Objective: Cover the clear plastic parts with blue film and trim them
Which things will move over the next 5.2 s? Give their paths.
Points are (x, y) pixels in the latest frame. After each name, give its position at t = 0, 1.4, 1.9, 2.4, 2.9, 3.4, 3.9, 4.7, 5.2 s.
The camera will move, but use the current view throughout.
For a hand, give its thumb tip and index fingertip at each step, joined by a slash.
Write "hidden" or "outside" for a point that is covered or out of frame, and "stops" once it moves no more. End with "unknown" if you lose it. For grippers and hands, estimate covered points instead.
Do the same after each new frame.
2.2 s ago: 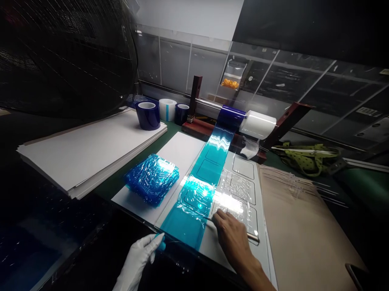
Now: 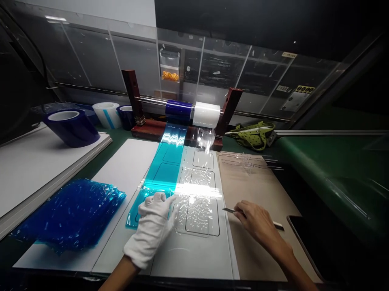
craft knife: (254, 219) (248, 238) (232, 220) (218, 205) (165, 179) (205, 187) (195, 204) (197, 233) (203, 209)
plastic part on blue film: (146, 207) (146, 207) (146, 207) (146, 207) (146, 207) (146, 207) (155, 204) (93, 227) (75, 208)
clear plastic part: (194, 213) (162, 175) (167, 171) stops
left hand: (180, 210)/(175, 198) (164, 167)/(160, 166) (156, 151)/(155, 147) (150, 185)/(150, 182) (144, 192)/(146, 188) (145, 193)/(146, 187) (153, 217)/(148, 191) (55, 218)/(65, 203) unknown
right hand: (237, 210)/(236, 215) (237, 231)/(238, 241) unknown

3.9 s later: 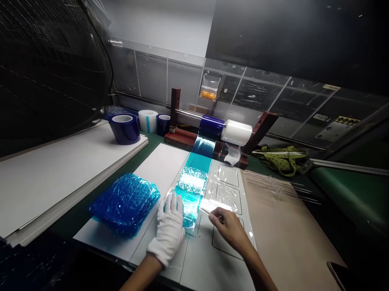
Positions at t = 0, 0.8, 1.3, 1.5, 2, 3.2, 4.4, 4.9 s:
craft knife: (222, 220) (233, 249) (231, 227) (229, 217) (215, 204) (266, 235) (314, 264) (312, 264)
blue film strip: (199, 162) (199, 162) (199, 162) (199, 162) (199, 164) (204, 186) (211, 193) (211, 193)
plastic part on blue film: (185, 210) (146, 219) (129, 198) stops
clear plastic part: (193, 179) (193, 179) (193, 179) (193, 179) (194, 183) (180, 237) (183, 261) (183, 261)
left hand: (181, 223)/(180, 196) (129, 203)/(130, 192) unknown
right hand: (209, 215)/(211, 222) (226, 240)/(214, 229) (224, 221)/(222, 221) (222, 208)/(219, 209) (209, 197)/(207, 199) (259, 224)/(253, 222) (342, 289)/(327, 277) outside

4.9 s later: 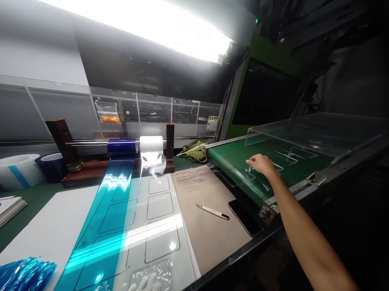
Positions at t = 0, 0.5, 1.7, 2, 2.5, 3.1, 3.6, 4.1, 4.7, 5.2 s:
craft knife: (213, 211) (213, 211) (213, 211) (213, 211) (213, 211) (213, 211) (213, 211) (214, 213) (216, 215) outside
clear plastic part: (244, 171) (170, 98) (54, 109) (100, 205) outside outside outside outside outside outside
clear plastic part: (267, 164) (237, 102) (178, 60) (176, 188) (158, 269) (157, 272) (166, 279) (187, 200) stops
clear plastic sprue: (251, 166) (203, 107) (117, 102) (133, 187) (125, 280) (134, 273) outside (173, 193) stops
right hand: (246, 159)/(250, 161) (214, 102)/(207, 105) (88, 116)/(78, 105) (129, 199)/(129, 194) outside/(164, 223) (186, 283)/(163, 220) outside/(186, 239) (186, 207)/(187, 183) (211, 212)/(212, 216) outside

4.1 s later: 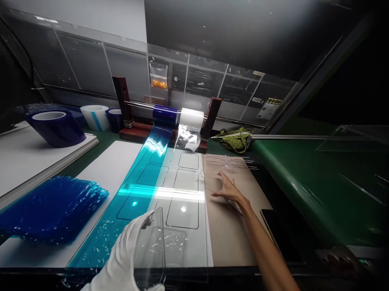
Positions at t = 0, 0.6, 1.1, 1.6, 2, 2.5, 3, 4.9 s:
craft knife: (245, 216) (245, 217) outside outside outside outside (232, 280) (245, 235)
clear plastic part: (145, 263) (156, 264) outside outside outside outside outside outside
right hand: (212, 193)/(218, 169) (239, 210)/(238, 214) outside unknown

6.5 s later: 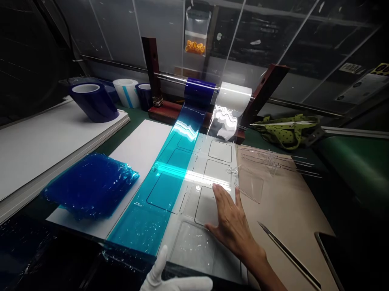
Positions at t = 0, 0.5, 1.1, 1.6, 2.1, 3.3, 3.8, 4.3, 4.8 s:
craft knife: (289, 255) (289, 255) (289, 255) (289, 255) (289, 255) (289, 255) (289, 255) (287, 247) outside
clear plastic part: (213, 202) (206, 209) stops
clear plastic part: (251, 185) (253, 182) (222, 260) (216, 257) (206, 257) (200, 289) (195, 266) (191, 246) outside
clear plastic sprue: (233, 171) (236, 170) (248, 255) (237, 248) (229, 250) outside hidden hidden hidden
right hand: (212, 218)/(212, 186) (240, 172)/(246, 169) (301, 281)/(281, 284) (265, 282)/(244, 286) (247, 289)/outside unknown

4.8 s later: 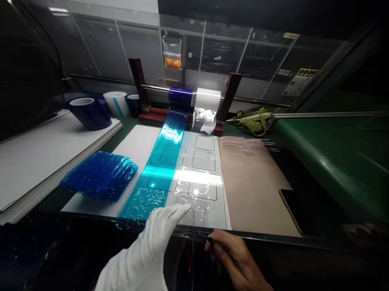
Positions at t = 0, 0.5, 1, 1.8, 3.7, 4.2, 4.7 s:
craft knife: (211, 242) (197, 254) (210, 269) (260, 199) (253, 193) (207, 194) (210, 195)
clear plastic part: (184, 242) (186, 260) (199, 262) (194, 218) (197, 160) stops
left hand: (185, 240)/(181, 213) (177, 288)/(184, 219) outside/(210, 216) (198, 234)/(183, 187) (160, 202)/(161, 193) unknown
right hand: (217, 244)/(208, 255) outside/(200, 278) outside/(208, 287) (244, 202)/(246, 189) (250, 197)/(250, 191) (200, 190)/(198, 192) (201, 193)/(203, 199)

